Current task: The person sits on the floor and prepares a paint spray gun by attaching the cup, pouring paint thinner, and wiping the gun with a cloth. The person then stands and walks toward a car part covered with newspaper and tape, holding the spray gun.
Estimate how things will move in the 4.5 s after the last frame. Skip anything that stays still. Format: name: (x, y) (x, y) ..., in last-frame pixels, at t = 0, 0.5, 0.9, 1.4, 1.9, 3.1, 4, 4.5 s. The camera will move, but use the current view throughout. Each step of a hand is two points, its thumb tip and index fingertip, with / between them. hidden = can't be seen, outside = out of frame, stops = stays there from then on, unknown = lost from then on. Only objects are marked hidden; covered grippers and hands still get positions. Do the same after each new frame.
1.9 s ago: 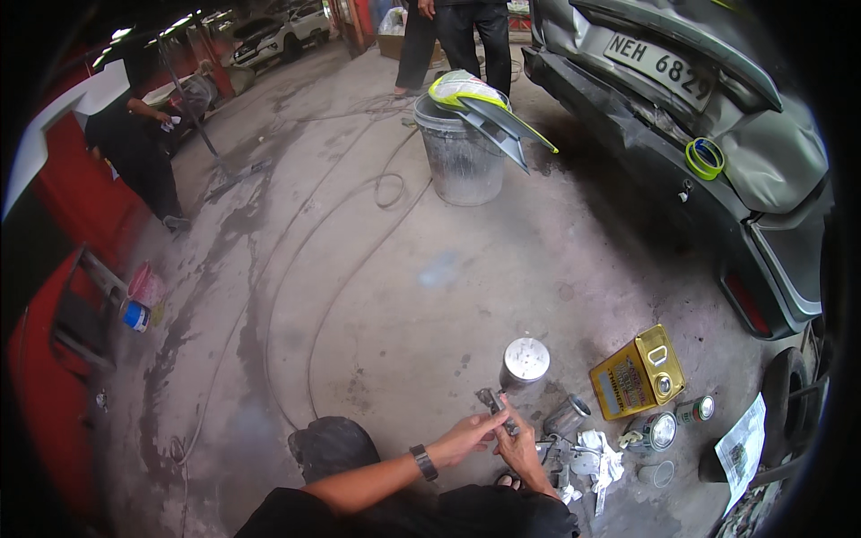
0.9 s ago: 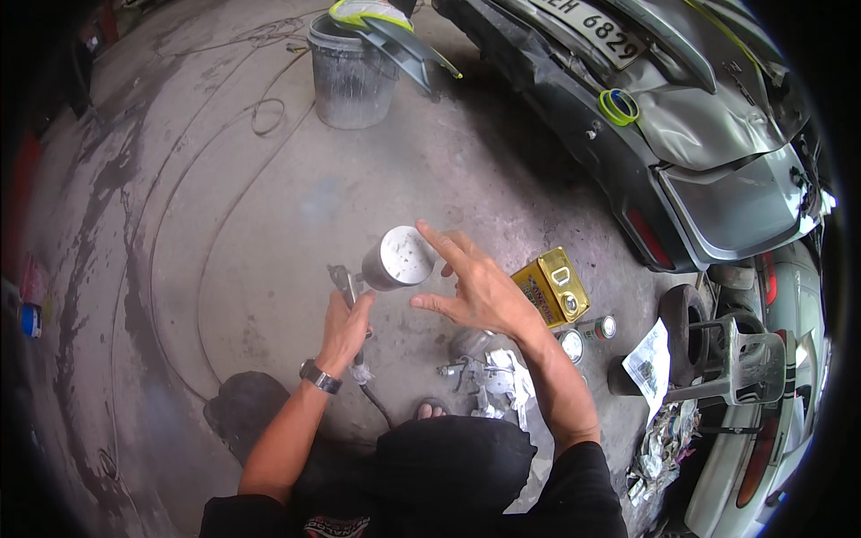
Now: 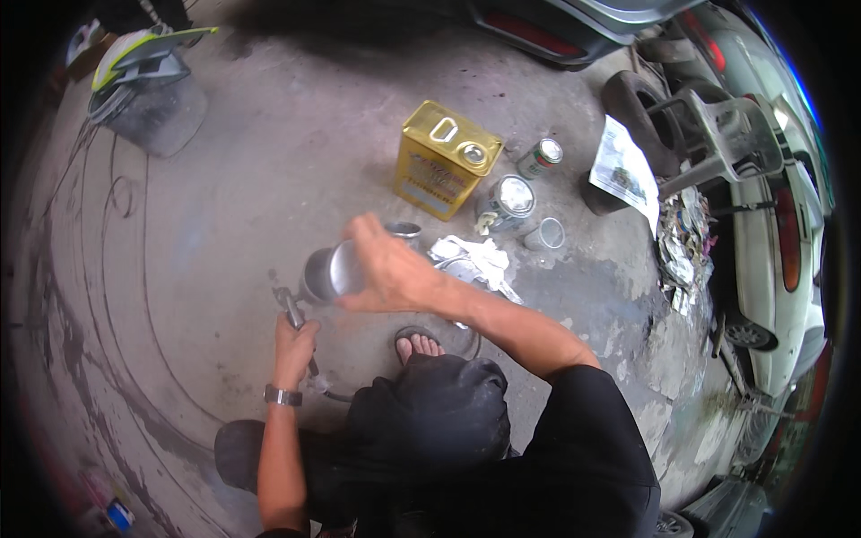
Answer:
metal spray gun with large cup and air hose: (301, 296) (301, 310) (287, 302) (359, 271) (398, 247) (383, 256) (296, 294) (258, 307)
round metal cup lid: (346, 269) (345, 328) stops
clear plastic cup: (545, 235) (545, 235) (545, 235) (547, 237) (502, 250) (467, 260) (553, 249) (553, 249)
left hand: (313, 321)/(303, 315) (313, 319)/(306, 307) (302, 311)/(303, 305) (346, 286)/(356, 282) (387, 270)/(377, 262) (374, 278)/(365, 269) (289, 303)/(303, 298) (257, 322)/(265, 319)
right hand: (351, 300)/(360, 237) (375, 321)/(374, 310) (455, 303)/(472, 290) (525, 239)/(559, 238) (478, 269)/(503, 238) (447, 278)/(467, 248) (525, 275)/(548, 269) (498, 278)/(498, 271)

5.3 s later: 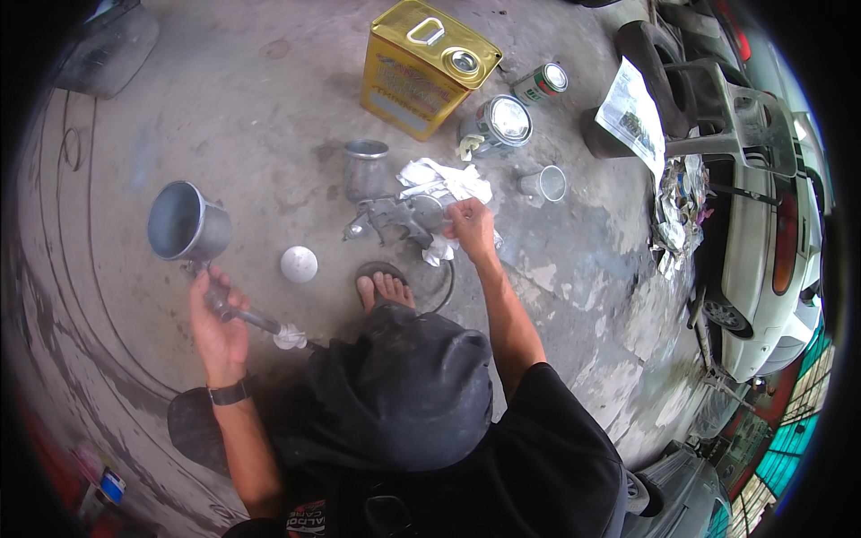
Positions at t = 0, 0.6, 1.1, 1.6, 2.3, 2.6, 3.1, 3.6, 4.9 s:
metal spray gun with large cup and air hose: (200, 258) (215, 250) (203, 252) (202, 258) (203, 257) (212, 250) (237, 253) (233, 207) (218, 186)
round metal cup lid: (425, 211) (425, 211) (425, 211) (436, 210) (460, 199) (460, 206) (407, 268) stops
gold rectangular thinner can: (428, 69) (428, 69) (428, 69) (428, 69) (428, 69) (428, 69) (428, 69) (428, 69) (331, 109)
flat metal mixing stick: (478, 222) (476, 189) (474, 203) (490, 229) stops
left hand: (199, 273)/(211, 269) (214, 270)/(224, 262) (207, 272)/(219, 267) (206, 278)/(217, 270) (204, 277)/(216, 271) (212, 269)/(223, 264) (240, 275)/(241, 256) (231, 228)/(242, 222) (225, 200)/(227, 213)
right hand: (450, 207)/(452, 210) (471, 208)/(485, 186) (473, 219)/(486, 200) (439, 226)/(442, 200) (441, 223)/(483, 182) (432, 240)/(491, 176) (405, 290)/(417, 255) (429, 207)/(474, 169) (334, 139)/(327, 66)

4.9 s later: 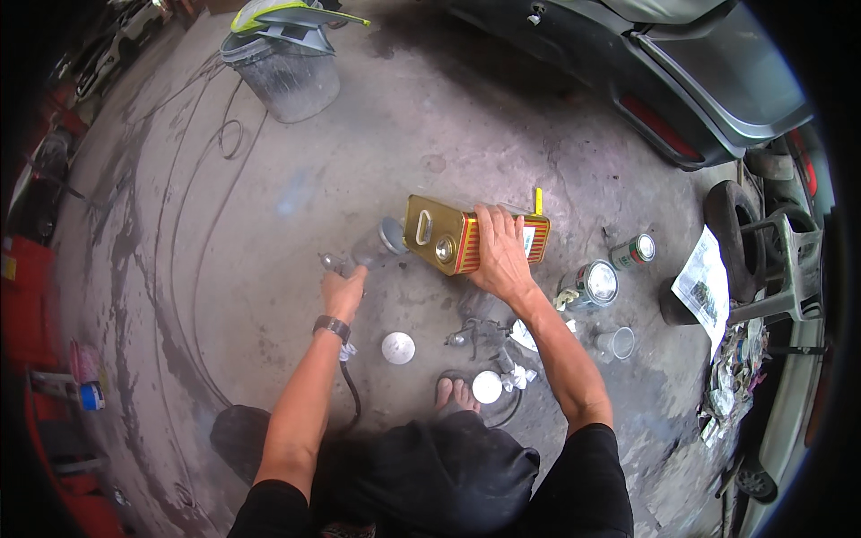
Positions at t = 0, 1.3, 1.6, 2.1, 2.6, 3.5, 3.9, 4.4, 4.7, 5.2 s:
metal spray gun with large cup and air hose: (361, 256) (354, 256) (326, 264) (337, 277) (354, 280) (383, 278) (378, 281) (396, 290) (401, 296) (401, 301)
gold rectangular thinner can: (474, 238) (539, 232) stops
white cloth: (527, 332) (527, 332) (527, 332) (527, 332) (527, 332) (559, 305) (404, 244) (416, 292) (435, 294) (430, 291)
left hand: (362, 269)/(358, 279) (350, 268)/(349, 269) (325, 271)/(329, 277) (323, 280)/(332, 289) (344, 284)/(349, 291) (372, 297)/(373, 295) (388, 304)/(381, 300) (394, 312)/(392, 302) (395, 314)/(397, 308) (399, 317)/(396, 312)
right hand: (467, 262)/(481, 204) (538, 262)/(584, 233) (557, 274)/(609, 252) (536, 353)/(544, 346) (556, 390)/(565, 385) (580, 317)/(594, 288) (410, 301)/(416, 273) (440, 349)/(414, 275) (456, 323)/(452, 247) (462, 317)/(434, 301)

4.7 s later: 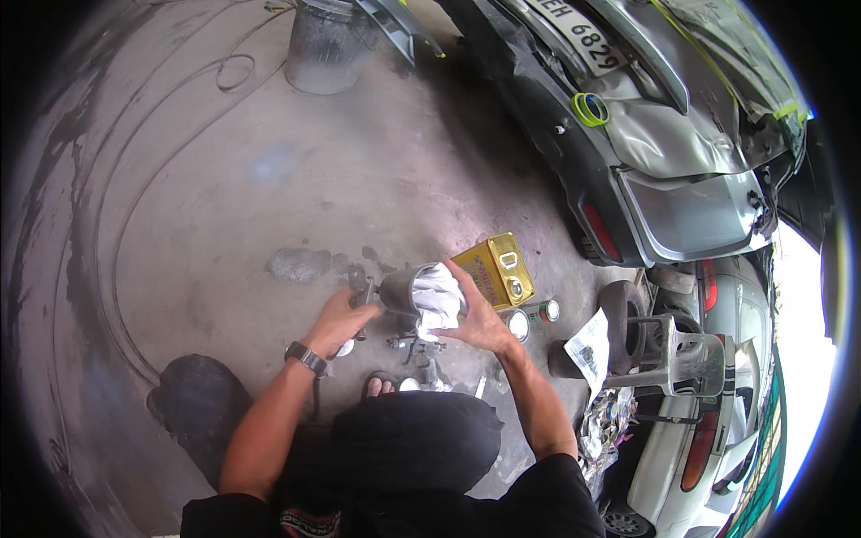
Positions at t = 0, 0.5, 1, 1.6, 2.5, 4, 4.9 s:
metal spray gun with large cup and air hose: (381, 292) (377, 296) (390, 311) (385, 310) (371, 298) (335, 271) (298, 293)
white cloth: (436, 297) (435, 293) (466, 304) (431, 315) (426, 305) (469, 354) (469, 354)
left hand: (377, 306)/(368, 302) (377, 309)/(363, 305) (383, 324)/(367, 309) (384, 324)/(369, 309) (367, 315)/(355, 299) (328, 284)/(327, 300) (298, 312)/(287, 335)
right hand: (435, 325)/(449, 265) (445, 320)/(430, 302) (424, 333)/(414, 318) (424, 331)/(422, 328) (424, 338)/(420, 328) (310, 338)/(328, 274) (296, 342)/(294, 334)

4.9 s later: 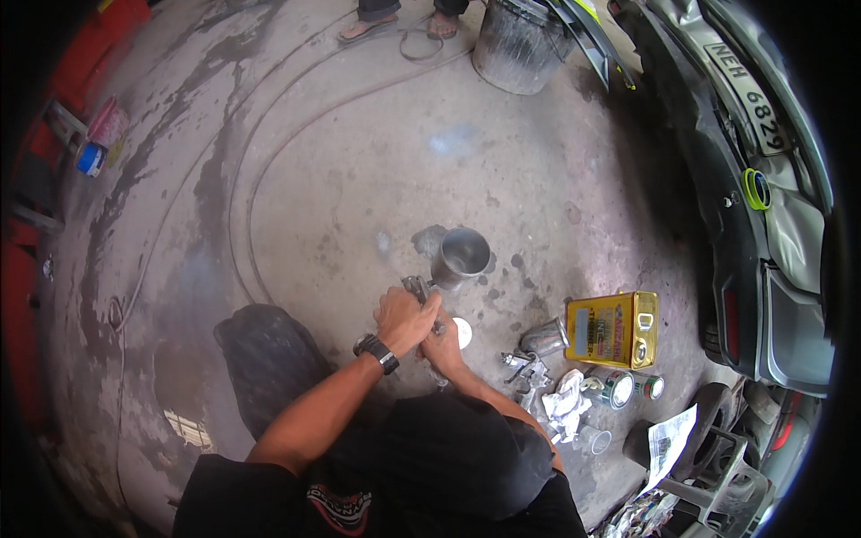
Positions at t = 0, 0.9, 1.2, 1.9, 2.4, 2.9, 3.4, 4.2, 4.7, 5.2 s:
metal spray gun with large cup and air hose: (439, 276) (467, 283) (470, 287) (470, 295) (511, 268) (520, 273) (524, 279) (514, 299) (539, 305) (525, 296)
gold rectangular thinner can: (611, 330) (611, 330) (611, 330) (611, 330) (615, 311) (618, 314) (631, 316) (618, 341) stops
left hand: (432, 294)/(411, 311) (455, 300)/(437, 309) (459, 302)/(441, 316) (466, 295)/(463, 295) (502, 278)/(490, 289) (513, 287)/(495, 298) (521, 297)/(497, 298) (505, 312)/(504, 307) (527, 314)/(527, 307) (507, 306)/(496, 311)
right hand: (416, 321)/(418, 313) (424, 324)/(441, 314) (426, 327)/(442, 314) (597, 358)/(636, 379) (608, 333)/(650, 327) (608, 337)/(652, 303) (628, 330)/(643, 302) (613, 358)/(645, 360) (595, 377)/(637, 395) (486, 327)/(502, 302)

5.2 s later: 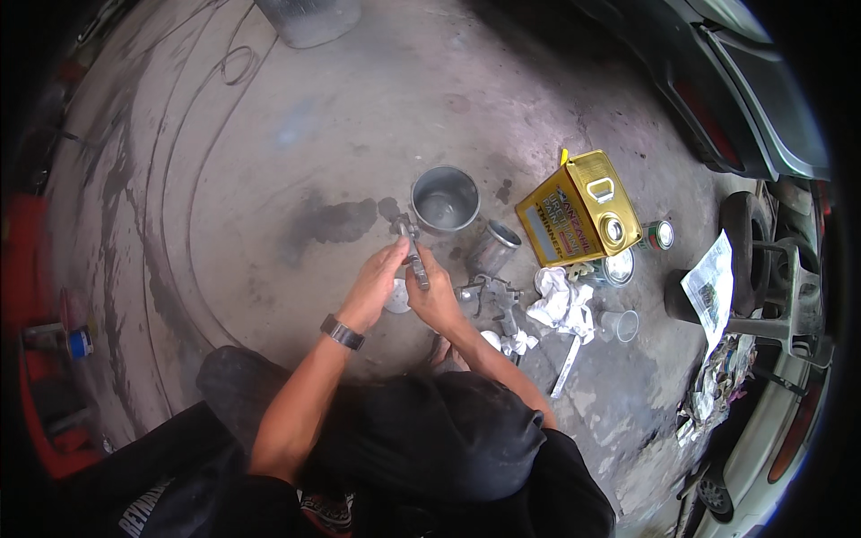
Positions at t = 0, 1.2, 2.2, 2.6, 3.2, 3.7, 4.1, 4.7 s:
metal spray gun with large cup and air hose: (422, 226) (420, 233) (381, 254) (380, 253) (488, 156) (502, 164) stops
round metal cup lid: (397, 296) (377, 287) (396, 226) (392, 219) (518, 123) (540, 139) stops
metal spray gun with small cup: (490, 274) (490, 274) (490, 274) (490, 274) (490, 274) (490, 274) (487, 283) (475, 285)
left hand: (404, 250)/(406, 258) (385, 295)/(368, 267) (371, 268)/(413, 206) (364, 254)/(398, 197) (373, 367)/(366, 331) (433, 321)/(422, 302) (491, 306)/(480, 309) (472, 370)/(484, 345)
right hand: (409, 278)/(411, 244) (408, 284)/(421, 256) (397, 314)/(395, 261) (387, 310)/(391, 262) (463, 165)/(464, 177) (534, 285)/(536, 279) (513, 345)/(529, 335) (477, 321)/(484, 311)

